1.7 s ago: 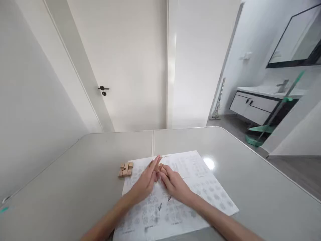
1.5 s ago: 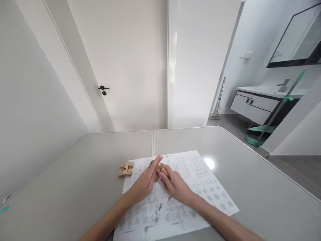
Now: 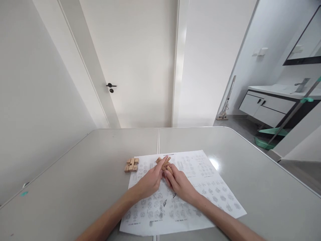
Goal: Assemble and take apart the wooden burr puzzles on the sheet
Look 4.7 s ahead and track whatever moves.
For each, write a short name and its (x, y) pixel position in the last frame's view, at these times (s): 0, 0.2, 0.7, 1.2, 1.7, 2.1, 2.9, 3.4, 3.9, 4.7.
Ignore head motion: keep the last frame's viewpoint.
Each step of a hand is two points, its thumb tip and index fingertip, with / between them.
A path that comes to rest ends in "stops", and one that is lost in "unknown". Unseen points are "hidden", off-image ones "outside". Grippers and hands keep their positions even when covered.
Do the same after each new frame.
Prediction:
dark wooden cross puzzle: (165, 163) (165, 163) (164, 163) (164, 162) (164, 162) (164, 162) (163, 164) (153, 158) (157, 161) (167, 167)
dark wooden puzzle slat: hidden hidden hidden hidden hidden hidden (161, 171) (161, 171) (172, 169) (172, 162)
left hand: (163, 172)/(170, 157) (164, 171)/(169, 156) (164, 170)/(169, 156) (163, 170)/(168, 156) (164, 172)/(168, 155) (164, 173)/(168, 156) (161, 160)/(167, 162) (149, 152)/(153, 155) (153, 154)/(157, 156) (163, 161)/(165, 164)
right hand: (166, 170)/(165, 174) (166, 170)/(165, 174) (166, 170)/(166, 174) (166, 170)/(167, 175) (167, 170)/(165, 175) (168, 170)/(166, 174) (168, 170)/(164, 172) (163, 181)/(161, 169) (168, 173)/(170, 164) (169, 171)/(172, 153)

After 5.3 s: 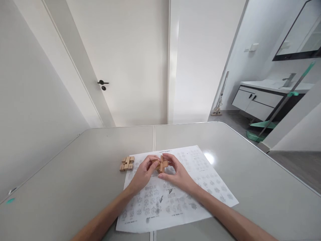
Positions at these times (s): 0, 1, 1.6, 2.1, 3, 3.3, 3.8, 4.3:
left hand: (158, 162)/(160, 164) (158, 162)/(161, 163) (158, 162)/(162, 162) (157, 162)/(162, 156) (160, 169)/(161, 159) (160, 169)/(161, 160) (167, 184)/(164, 159) (165, 182)/(163, 158)
right hand: (159, 176)/(163, 156) (159, 178)/(161, 157) (161, 177)/(161, 158) (160, 174)/(161, 159) (167, 162)/(164, 161) (166, 163)/(164, 162) (166, 163)/(162, 163) (164, 167)/(161, 164)

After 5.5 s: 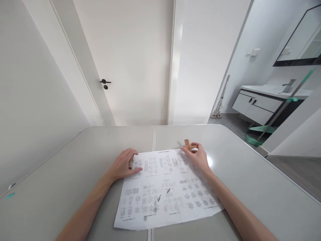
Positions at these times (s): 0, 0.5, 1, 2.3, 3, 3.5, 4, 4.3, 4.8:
light wooden burr puzzle: (130, 163) (130, 160) (137, 158) (147, 167) (157, 170) (155, 170) (154, 169) (153, 170) (150, 165)
light notched wooden stick: hidden hidden hidden hidden hidden hidden (161, 168) (162, 171) (167, 164)
left hand: (140, 167)/(138, 157) (137, 161)/(135, 157) (142, 160)/(141, 155) (150, 177)/(151, 161) (159, 184)/(160, 162) (154, 186)/(155, 166) (151, 182)/(151, 165) (152, 181)/(150, 165) (153, 176)/(151, 160)
right hand: (184, 148)/(192, 144) (186, 147)/(195, 144) (188, 146)/(197, 141) (192, 143)/(194, 138) (171, 162)/(168, 160) (160, 185)/(159, 166) (160, 179)/(159, 169) (160, 178)/(159, 172) (164, 167)/(164, 166)

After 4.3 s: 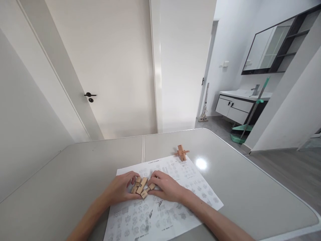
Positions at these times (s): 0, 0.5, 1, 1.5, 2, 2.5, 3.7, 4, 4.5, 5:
light wooden burr puzzle: (140, 187) (137, 182) (135, 174) (140, 178) (142, 178) (143, 179) (144, 183) stops
light notched wooden stick: (151, 186) (156, 178) (157, 176) (156, 174) (155, 175) (154, 175) (150, 179) (147, 180) (146, 182) (144, 183)
left hand: (141, 199)/(139, 181) (141, 194)/(139, 175) (140, 181)/(137, 169) (144, 185)/(143, 168) (147, 189)/(144, 169) (148, 188)/(145, 171) (151, 194)/(147, 174) (151, 194)/(147, 174) (151, 195)/(148, 177) (151, 197)/(148, 180)
right hand: (149, 194)/(148, 187) (152, 181)/(153, 180) (151, 181)/(154, 179) (153, 176)/(152, 173) (154, 176)/(151, 175) (156, 172)/(154, 177) (151, 182)/(146, 178) (151, 181)/(148, 176) (152, 181)/(148, 180) (150, 186)/(150, 181)

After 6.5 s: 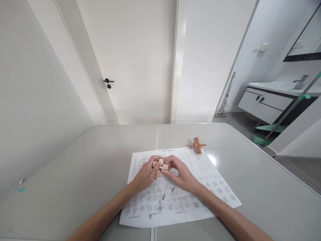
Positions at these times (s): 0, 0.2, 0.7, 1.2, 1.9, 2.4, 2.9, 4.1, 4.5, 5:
light wooden burr puzzle: (160, 166) (160, 167) (162, 166) (148, 153) (153, 156) (153, 156) (156, 159) (159, 165) (159, 167) (157, 167)
light notched wooden stick: (159, 175) (159, 175) (159, 175) (156, 173) (160, 170) (164, 164) (162, 162) (165, 164) hidden hidden
left hand: (160, 163)/(163, 162) (161, 164)/(165, 163) (169, 183)/(166, 164) (157, 158)/(150, 148) (160, 164)/(154, 151) (160, 163)/(154, 151) (162, 167)/(157, 153) (164, 175)/(160, 160) (165, 175)/(162, 162) (161, 175)/(161, 164)
right hand: (164, 171)/(164, 166) (166, 167)/(165, 167) (167, 163)/(167, 166) (161, 182)/(156, 167) (163, 176)/(162, 171) (168, 166)/(164, 164) (169, 162)/(165, 163) (167, 167)/(164, 163) (166, 170)/(163, 168) (165, 171)/(162, 170)

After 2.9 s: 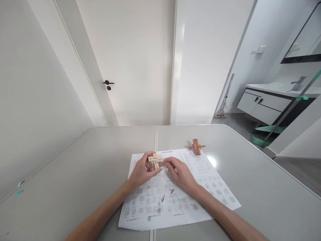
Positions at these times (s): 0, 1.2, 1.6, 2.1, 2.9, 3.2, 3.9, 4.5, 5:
light wooden burr puzzle: (155, 161) (158, 167) (158, 169) (157, 169) (158, 169) (159, 168) (160, 164) (170, 152) (186, 147)
left hand: (161, 169)/(156, 155) (164, 177)/(160, 162) (164, 178)/(162, 164) (160, 177)/(160, 166) (165, 181)/(162, 164) (163, 180)/(164, 161) (163, 176)/(160, 155) (157, 162)/(156, 155) (152, 155)/(151, 155)
right hand: (169, 164)/(165, 165) (166, 169)/(163, 165) (165, 172)/(163, 170) (164, 173)/(162, 172) (165, 168)/(164, 171) (166, 166)/(166, 176) (167, 161)/(168, 173) (175, 153)/(173, 162) (186, 146)/(186, 152)

